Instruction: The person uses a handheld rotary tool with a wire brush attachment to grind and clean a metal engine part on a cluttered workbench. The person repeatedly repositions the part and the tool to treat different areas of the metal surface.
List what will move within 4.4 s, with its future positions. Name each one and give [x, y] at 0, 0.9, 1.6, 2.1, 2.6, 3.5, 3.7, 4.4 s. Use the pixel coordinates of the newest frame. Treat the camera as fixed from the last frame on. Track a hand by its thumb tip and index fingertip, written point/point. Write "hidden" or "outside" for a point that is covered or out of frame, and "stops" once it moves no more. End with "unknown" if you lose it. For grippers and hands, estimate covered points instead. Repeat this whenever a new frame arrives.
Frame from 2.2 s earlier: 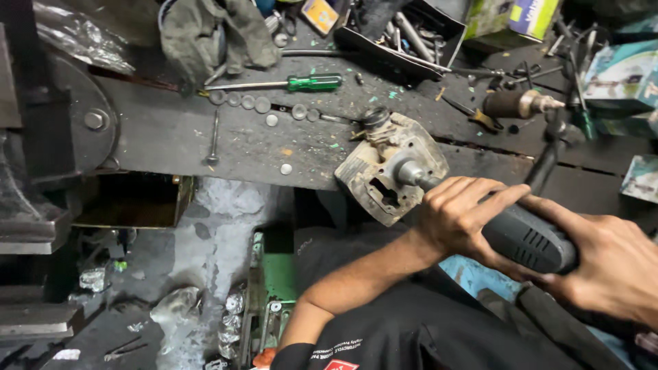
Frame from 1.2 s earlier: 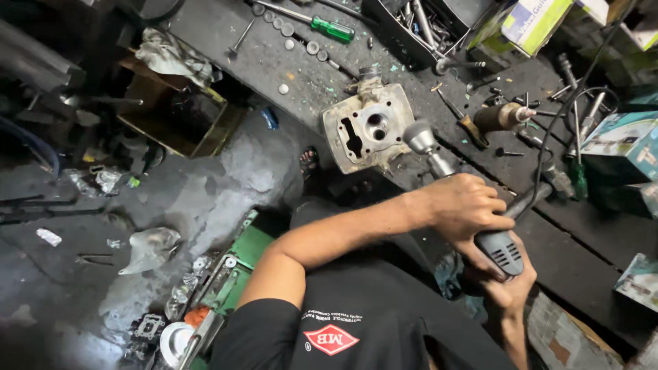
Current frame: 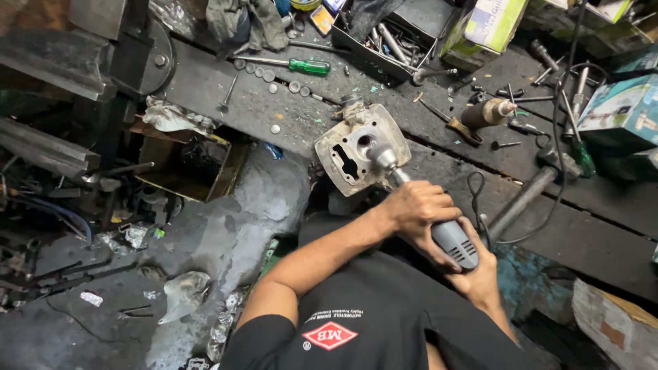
gray electric drill with wire brush: [432, 216] [421, 152] [434, 167] [459, 186] [441, 186] [425, 191] [446, 200] [418, 209]
left hand: [445, 263]/[450, 218] [447, 181]/[435, 123] [457, 204]/[444, 135] [471, 225]/[487, 174] [456, 220]/[461, 157] [430, 219]/[426, 152] [450, 246]/[466, 189] [420, 246]/[439, 194]
right hand: [444, 264]/[462, 221] [447, 191]/[448, 138] [459, 213]/[461, 146] [478, 239]/[495, 191] [470, 234]/[475, 173] [474, 248]/[467, 178] [460, 256]/[479, 201] [425, 266]/[449, 212]

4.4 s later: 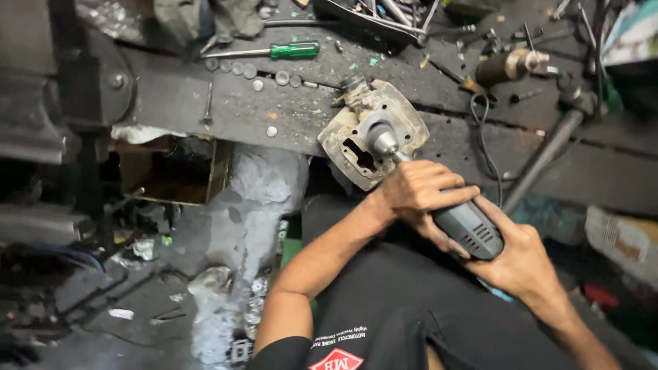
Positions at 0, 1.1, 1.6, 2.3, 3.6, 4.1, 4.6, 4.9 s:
gray electric drill with wire brush: [444, 203] [412, 215] [404, 235] [387, 199] [415, 229] [401, 208] [411, 219] [416, 244]
left hand: [459, 248]/[469, 189] [406, 258]/[442, 205] [390, 280]/[446, 243] [386, 240]/[415, 185] [410, 270]/[439, 225] [405, 242]/[415, 191] [404, 256]/[431, 209] [394, 285]/[440, 244]
right hand: [462, 259]/[478, 196] [403, 269]/[446, 221] [391, 290]/[435, 246] [376, 258]/[418, 206] [408, 287]/[443, 236] [397, 273]/[430, 222] [398, 283]/[427, 245] [394, 295]/[436, 268]

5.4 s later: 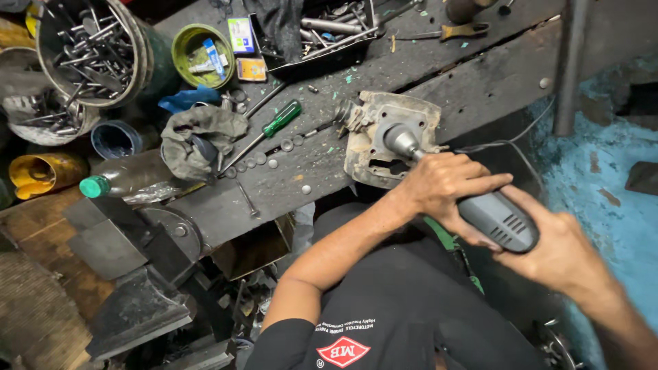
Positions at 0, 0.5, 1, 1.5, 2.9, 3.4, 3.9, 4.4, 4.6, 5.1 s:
gray electric drill with wire brush: [473, 198] [474, 156] [481, 183] [471, 190] [481, 212] [462, 225] [459, 231] [460, 227] [465, 223] [465, 193]
left hand: [489, 239]/[505, 175] [515, 189]/[485, 107] [495, 228]/[517, 171] [490, 231]/[506, 172] [492, 260]/[514, 203] [474, 271]/[490, 219] [470, 277]/[488, 229] [464, 268]/[485, 223] [467, 267]/[492, 222] [472, 238]/[496, 192]
right hand: [491, 248]/[505, 184] [533, 203]/[503, 123] [502, 242]/[520, 181] [499, 241]/[510, 178] [496, 271]/[519, 210] [474, 275]/[491, 218] [469, 272]/[485, 221] [467, 267]/[485, 216] [472, 267]/[491, 215] [474, 237]/[492, 184]

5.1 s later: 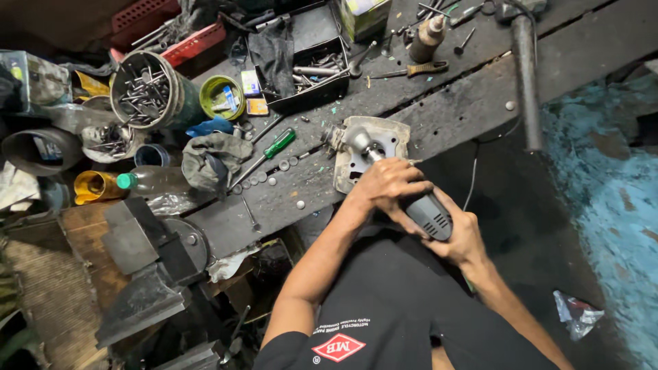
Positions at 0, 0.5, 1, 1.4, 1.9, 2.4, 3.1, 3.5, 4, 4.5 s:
gray electric drill with wire brush: [407, 191] [408, 183] [410, 201] [404, 211] [404, 205] [408, 195] [412, 204] [400, 202] [370, 199] [358, 206]
left hand: [415, 232]/[427, 186] [418, 221]/[424, 176] [416, 240]/[425, 194] [411, 247]/[419, 202] [408, 245]/[420, 199] [407, 237]/[424, 190] [409, 242]/[426, 197] [394, 241]/[415, 196] [364, 236]/[390, 190] [346, 241]/[376, 200]
right hand: [423, 236]/[434, 185] [428, 229]/[435, 177] [426, 248]/[433, 197] [417, 250]/[427, 200] [415, 245]/[430, 198] [414, 241]/[434, 196] [414, 246]/[436, 200] [398, 245]/[422, 201] [370, 241]/[396, 198] [349, 244]/[382, 209]

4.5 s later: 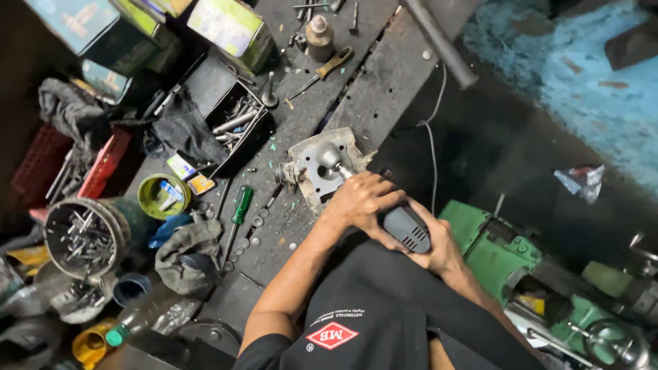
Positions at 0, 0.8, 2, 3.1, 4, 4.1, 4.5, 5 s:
gray electric drill with wire brush: [386, 209] [383, 228] [426, 223] [443, 240] [446, 243] [454, 254] [450, 215] [456, 217]
left hand: [395, 246]/[399, 194] [381, 267]/[398, 219] [439, 260]/[437, 214] [458, 273]/[462, 226] [465, 278]/[464, 232] [474, 291]/[472, 244] [475, 247]/[461, 205] [485, 248]/[465, 207]
right hand: [400, 247]/[408, 197] [391, 277]/[413, 231] [447, 266]/[446, 214] [464, 273]/[467, 224] [474, 283]/[471, 234] [478, 292]/[479, 244] [478, 250]/[470, 202] [488, 249]/[471, 204]

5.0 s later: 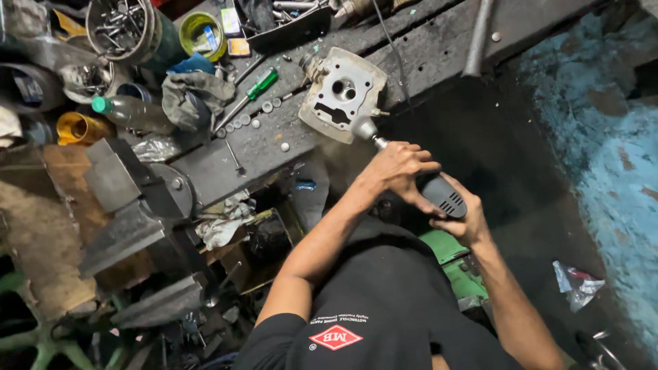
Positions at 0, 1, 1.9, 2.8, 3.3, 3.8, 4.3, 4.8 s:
gray electric drill with wire brush: [419, 176] [457, 127] [441, 156] [446, 159] [452, 149] [422, 127] [408, 110] [408, 118]
left hand: [429, 213]/[432, 168] [469, 163]/[472, 116] [461, 189]/[457, 144] [463, 194]/[459, 148] [465, 186]/[467, 138] [438, 156]/[434, 112] [429, 138]/[419, 92] [431, 144]/[416, 100]
right hand: [431, 222]/[439, 173] [467, 170]/[478, 123] [469, 191]/[465, 143] [470, 195]/[467, 148] [476, 190]/[472, 141] [448, 160]/[442, 113] [438, 142]/[428, 93] [440, 148]/[423, 100]

